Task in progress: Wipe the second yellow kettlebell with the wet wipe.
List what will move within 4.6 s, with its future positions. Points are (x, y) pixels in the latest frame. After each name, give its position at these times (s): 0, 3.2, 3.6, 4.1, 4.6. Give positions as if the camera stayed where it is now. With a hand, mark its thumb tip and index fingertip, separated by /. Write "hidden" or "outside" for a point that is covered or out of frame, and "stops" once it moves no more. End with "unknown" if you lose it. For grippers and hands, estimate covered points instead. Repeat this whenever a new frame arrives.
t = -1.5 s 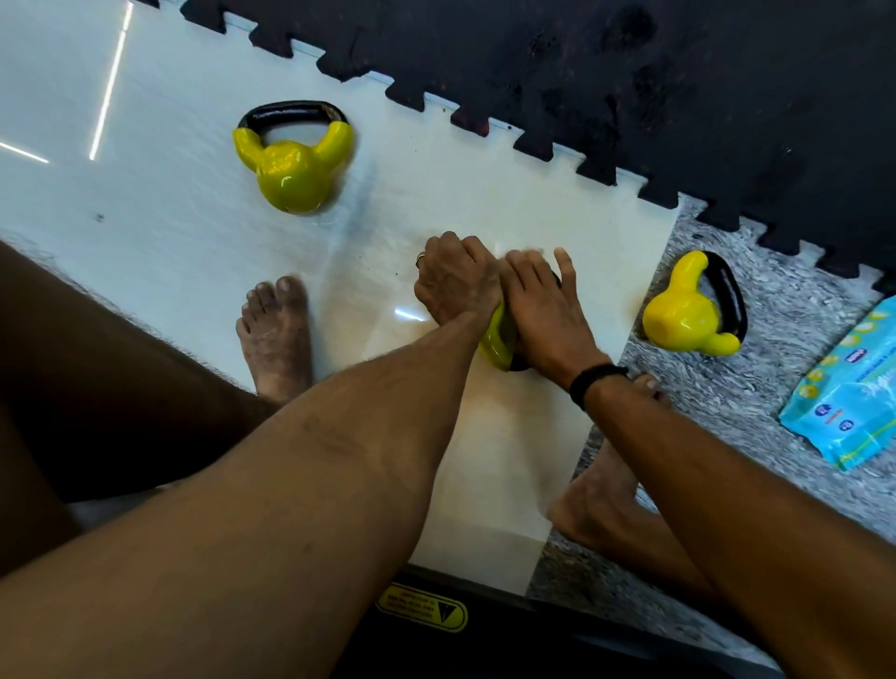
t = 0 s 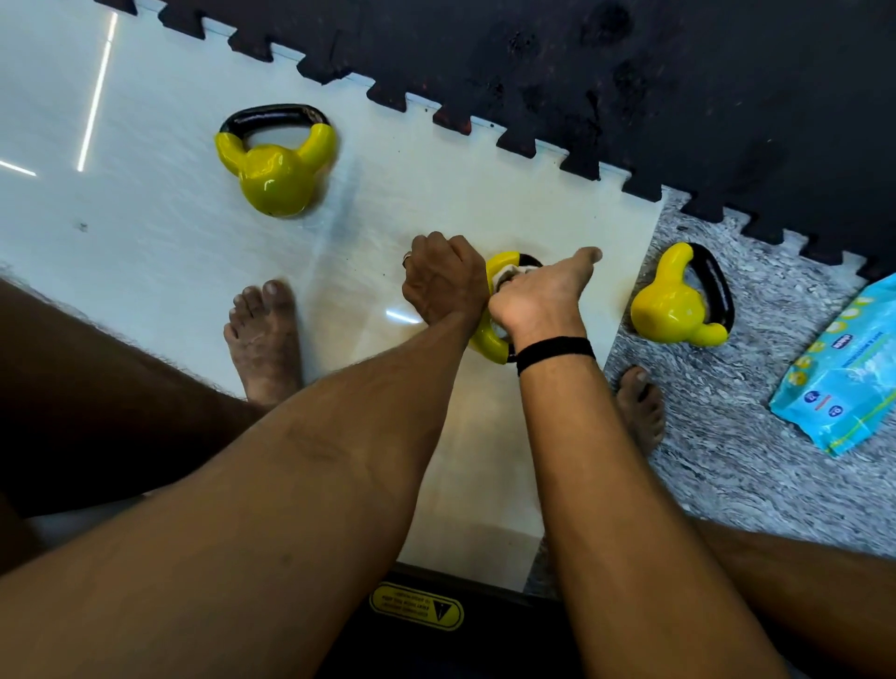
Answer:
yellow kettlebell with black handle: (487, 300) (484, 289) (483, 289) (485, 288) (475, 262)
white wet wipe: (505, 280) (503, 341) (523, 345) (515, 289) (472, 227)
left hand: (442, 242)/(445, 261) (476, 257)/(446, 273) (422, 255)/(432, 268) (435, 246)/(443, 262) (414, 233)/(424, 254)
right hand: (574, 242)/(524, 262) (558, 315)/(501, 295) (559, 293)/(504, 303) (539, 242)/(524, 263) (445, 205)/(478, 241)

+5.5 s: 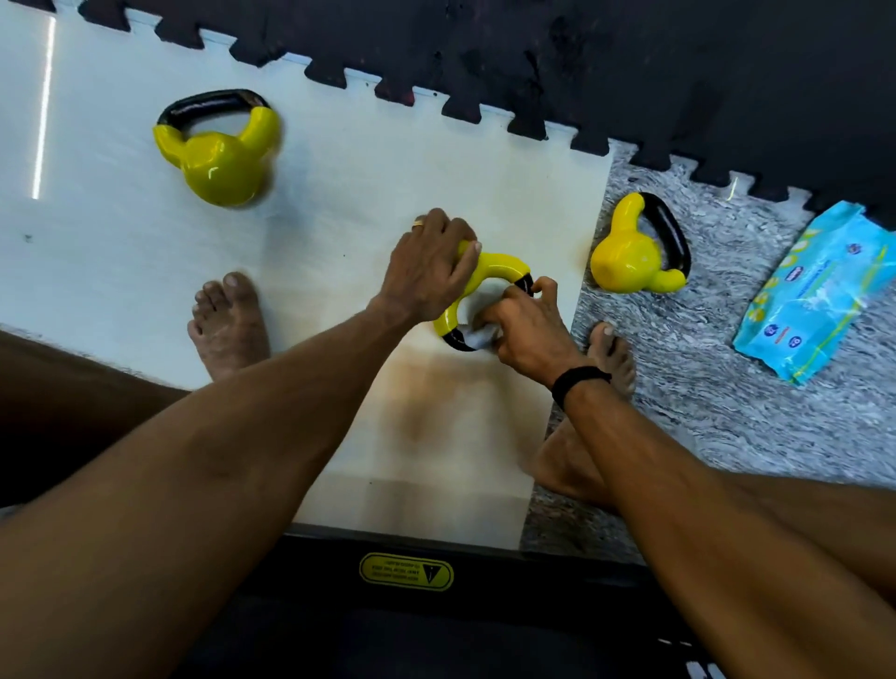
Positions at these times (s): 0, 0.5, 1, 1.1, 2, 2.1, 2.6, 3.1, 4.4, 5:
yellow kettlebell with black handle: (468, 280) (461, 267) (434, 267) (428, 265) (426, 271) (426, 275) (427, 275) (426, 276) (427, 257) (427, 263)
white wet wipe: (484, 316) (491, 269) (453, 267) (460, 244) hidden hidden hidden hidden (441, 232) (445, 235)
left hand: (475, 244)/(463, 244) (433, 237)/(421, 245) (382, 218)/(381, 229) (374, 219)/(377, 231) (376, 217)/(382, 232) (376, 215)/(382, 231) (377, 216)/(383, 233) (376, 217)/(383, 235) (379, 216)/(388, 235) (371, 216)/(377, 232)
right hand: (503, 333)/(481, 327) (477, 289)/(479, 286) (465, 254)/(457, 255) (486, 219)/(475, 230) (433, 257)/(424, 214) (437, 274)/(426, 220) (428, 251)/(426, 231) (426, 263)/(425, 239) (422, 281)/(451, 233) (475, 184)/(429, 212)

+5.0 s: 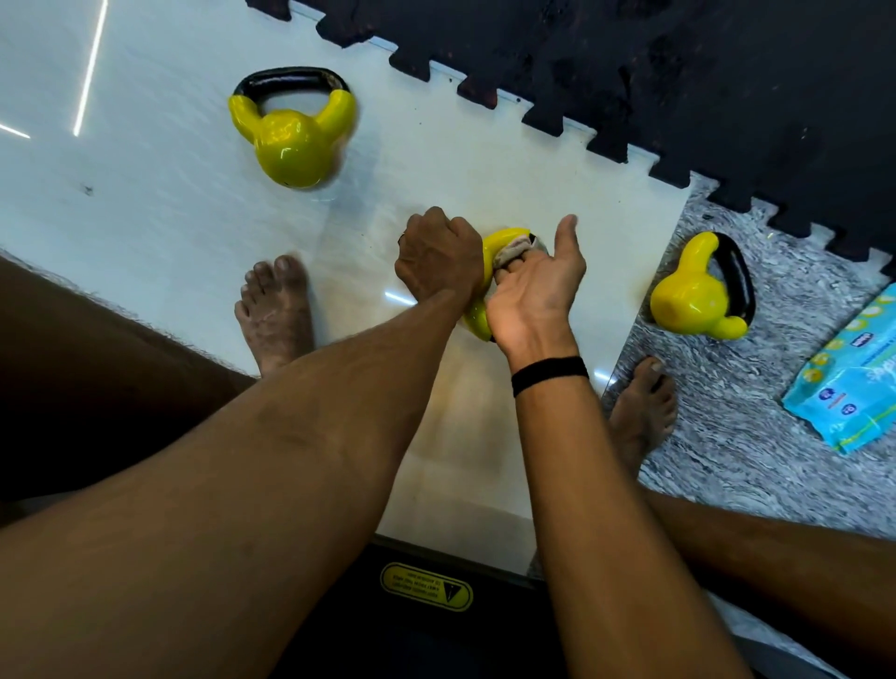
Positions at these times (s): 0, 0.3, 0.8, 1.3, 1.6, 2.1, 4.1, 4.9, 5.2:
yellow kettlebell with black handle: (487, 276) (487, 267) (487, 269) (487, 268) (488, 268) (487, 266) (474, 260) (480, 262) (493, 257)
white wet wipe: (512, 251) (510, 235) (516, 255) (505, 286) (507, 302) hidden (508, 297) (512, 325) (548, 324)
left hand: (437, 220)/(439, 236) (436, 221)/(436, 232) (436, 225)/(437, 236) (437, 222)/(439, 235) (440, 222)/(442, 236) (437, 221)/(440, 235) (420, 255)/(427, 253) (421, 245)/(425, 246) (448, 223)/(446, 223)
right hand: (556, 205)/(499, 224) (549, 190)/(510, 227) (519, 273)/(510, 262) (504, 282)/(504, 299) (514, 322)/(507, 307) (482, 339)/(486, 313) (592, 259)/(519, 273) (517, 324)/(514, 312) (549, 324)/(556, 314)

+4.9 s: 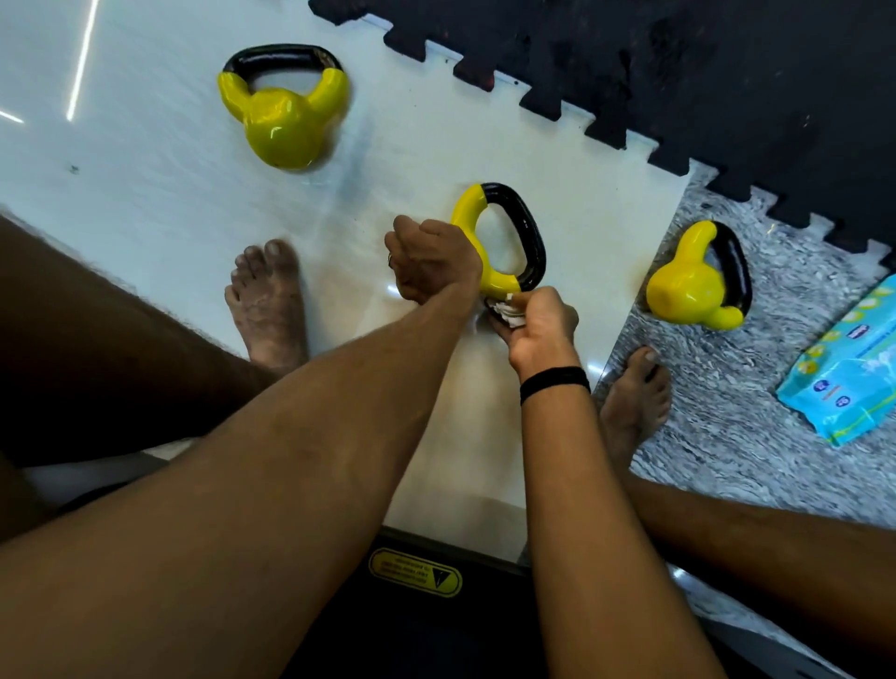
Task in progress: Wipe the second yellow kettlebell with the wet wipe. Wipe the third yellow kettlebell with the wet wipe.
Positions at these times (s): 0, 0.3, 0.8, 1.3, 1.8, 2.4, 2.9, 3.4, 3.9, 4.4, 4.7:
yellow kettlebell with black handle: (475, 248) (488, 243) (575, 224) (600, 223) stops
yellow kettlebell with black handle: (284, 108) (284, 108) (284, 108) (284, 108) (284, 108) (289, 105) (399, 160) (466, 232) (465, 230) (450, 220) (462, 218)
white wet wipe: (505, 312) (542, 312) (607, 306) (585, 304) (408, 207) (393, 168) (489, 195) (534, 212) (533, 227) (514, 228) (514, 213)
left hand: (414, 229)/(419, 231) (442, 207)/(440, 207) (534, 182)/(531, 186) (547, 177)/(542, 187) (313, 142)/(312, 145) (334, 127)/(245, 91) (430, 204)/(371, 137) (461, 226)/(468, 181) (467, 190)/(442, 208) (432, 174)/(414, 208) (456, 171)/(428, 174)
right hand: (510, 311)/(507, 299) (543, 312)/(550, 302) (606, 295)/(614, 290) (576, 307)/(591, 298) (399, 202)/(394, 190) (384, 167)/(400, 165) (491, 182)/(501, 190) (544, 194)/(550, 198) (545, 224)/(556, 224) (539, 205)/(531, 209) (516, 193)/(539, 175)

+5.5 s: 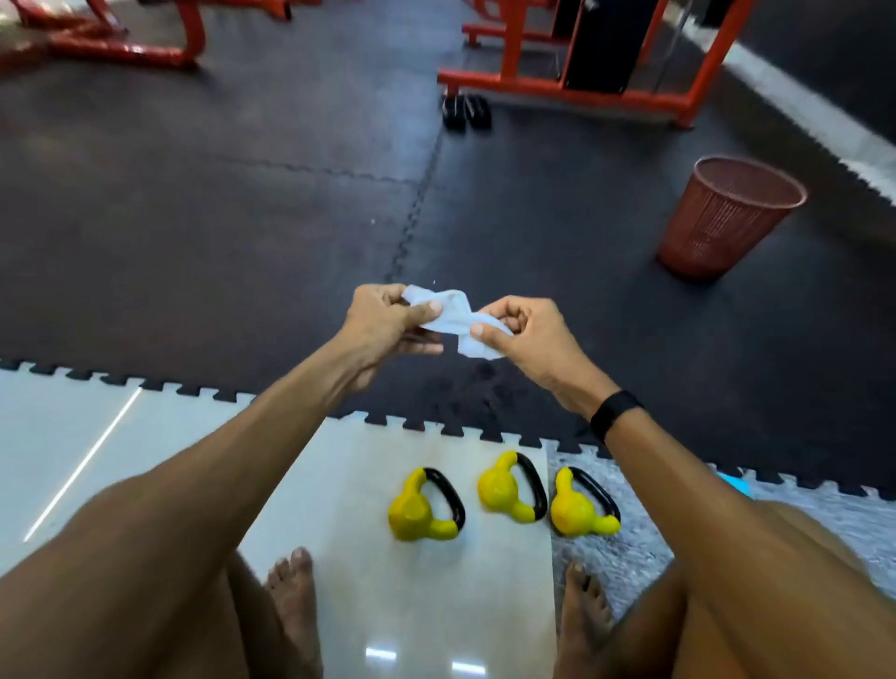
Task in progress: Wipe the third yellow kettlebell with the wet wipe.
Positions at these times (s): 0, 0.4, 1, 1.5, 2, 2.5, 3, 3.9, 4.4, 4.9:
white wet wipe: (456, 319) (453, 318) (473, 337) (480, 352) (476, 350) (479, 356) (483, 354) (457, 467) (463, 456) (417, 465)
left hand: (442, 307)/(442, 311) (445, 279)/(458, 290) (464, 278)/(472, 294) (470, 324)/(449, 293) (473, 340)/(471, 306) (472, 329)/(472, 327) (479, 326)/(472, 330) (409, 460)/(396, 469) (375, 486)/(361, 520) (369, 493)/(364, 513)
right hand: (471, 321)/(475, 326) (472, 330)/(474, 316) (498, 326)/(491, 343) (505, 322)/(505, 307) (485, 334)/(490, 328) (485, 339)/(492, 344) (494, 349)/(497, 347) (472, 466)/(473, 474) (471, 459)/(464, 459) (415, 486)/(422, 468)

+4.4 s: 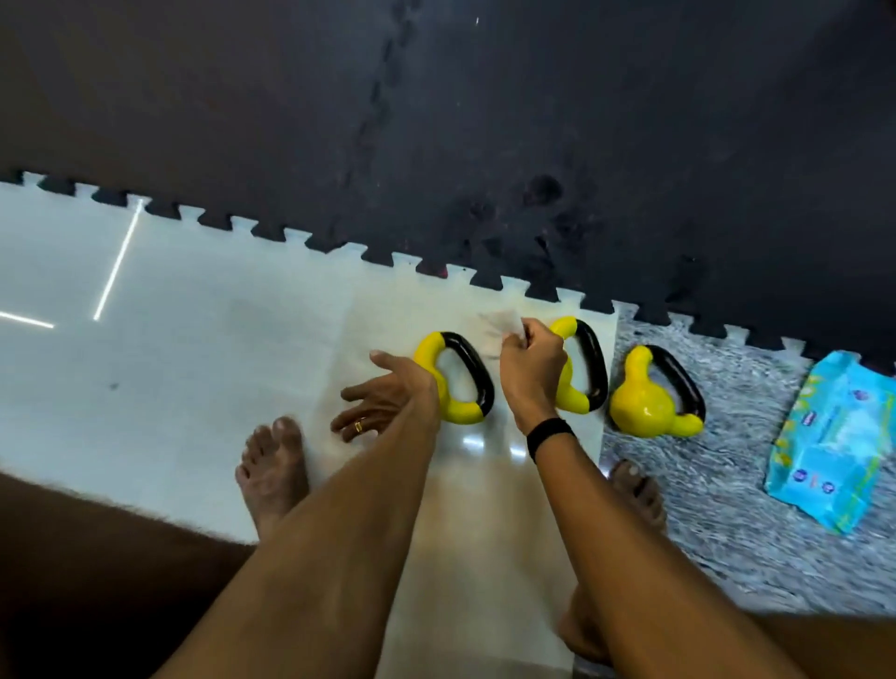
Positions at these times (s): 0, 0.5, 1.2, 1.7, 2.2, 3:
white wet wipe: (501, 330) (433, 330) hidden hidden hidden (446, 335)
right hand: (512, 334)/(502, 337) (428, 362)/(440, 333) (406, 368)/(409, 349) (391, 354)/(400, 363) (409, 347)/(429, 343) (431, 344)/(457, 342)

